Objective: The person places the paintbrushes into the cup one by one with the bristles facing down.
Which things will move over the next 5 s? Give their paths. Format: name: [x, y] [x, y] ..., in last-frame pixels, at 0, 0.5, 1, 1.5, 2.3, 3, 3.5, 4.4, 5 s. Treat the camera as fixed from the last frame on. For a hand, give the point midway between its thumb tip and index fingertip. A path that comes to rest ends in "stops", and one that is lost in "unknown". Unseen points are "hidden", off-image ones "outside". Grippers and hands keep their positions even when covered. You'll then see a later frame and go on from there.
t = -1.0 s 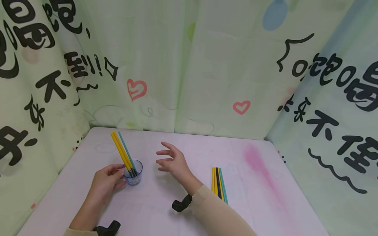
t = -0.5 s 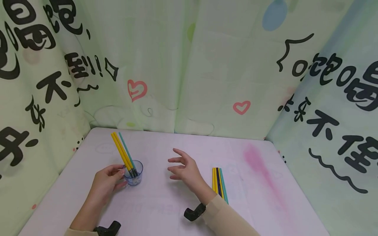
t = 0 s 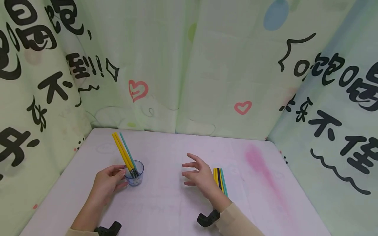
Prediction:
thin teal paintbrush: [226, 191] [226, 191] [226, 191] [226, 191] [226, 191] [227, 192] [228, 193] [205, 179] [180, 169]
right hand: [190, 161] [203, 163] [215, 167] [226, 172] [229, 178] [230, 179] [231, 179] [209, 164] [186, 153]

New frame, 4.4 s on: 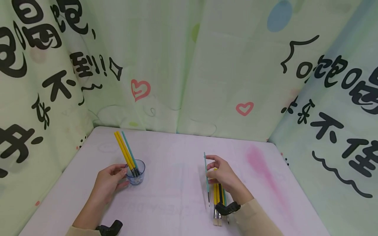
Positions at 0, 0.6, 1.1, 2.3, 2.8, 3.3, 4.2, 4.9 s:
thin teal paintbrush: [207, 179] [182, 168] [170, 156] [146, 144] [141, 150] [133, 155] stops
right hand: [210, 164] [187, 153] [176, 143] [153, 132] [147, 138] [146, 142] [163, 146] [177, 152]

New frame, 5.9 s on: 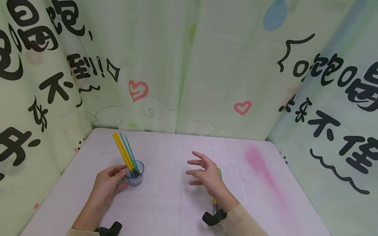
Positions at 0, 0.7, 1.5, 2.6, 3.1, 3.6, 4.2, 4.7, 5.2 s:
teal paintbrush: [220, 172] [220, 172] [220, 172] [220, 172] [220, 172] [224, 194] stops
right hand: [196, 159] [209, 164] [224, 168] [228, 176] [226, 178] stops

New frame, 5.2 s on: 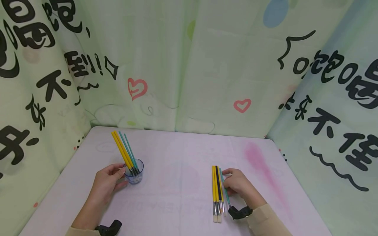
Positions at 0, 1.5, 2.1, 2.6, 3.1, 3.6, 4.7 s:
teal paintbrush: [226, 193] [204, 183] [185, 169] [169, 155] [156, 145] [149, 141] [132, 151]
right hand: [227, 178] [207, 165] [191, 153] [176, 140] [166, 132] [159, 128] [147, 143]

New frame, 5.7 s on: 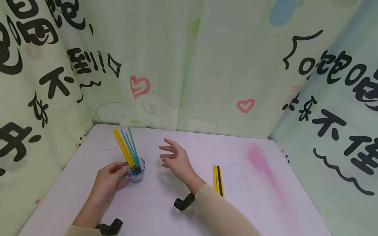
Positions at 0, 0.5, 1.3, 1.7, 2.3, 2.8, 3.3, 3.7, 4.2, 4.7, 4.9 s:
right hand: [169, 147] [179, 150] [197, 155] [206, 158] [220, 161] [227, 167] [228, 174] [227, 177] stops

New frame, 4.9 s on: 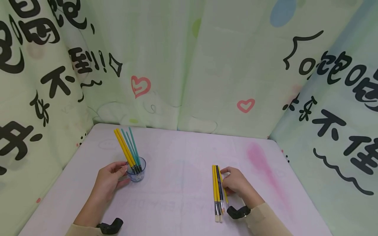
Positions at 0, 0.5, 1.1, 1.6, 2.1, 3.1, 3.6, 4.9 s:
thin yellow paintbrush: [225, 191] [214, 182] [197, 173] [187, 165] [175, 156] [150, 141] [145, 145] [142, 150]
right hand: [226, 178] [217, 171] [201, 160] [193, 153] [182, 143] [159, 131] [152, 135] [168, 149]

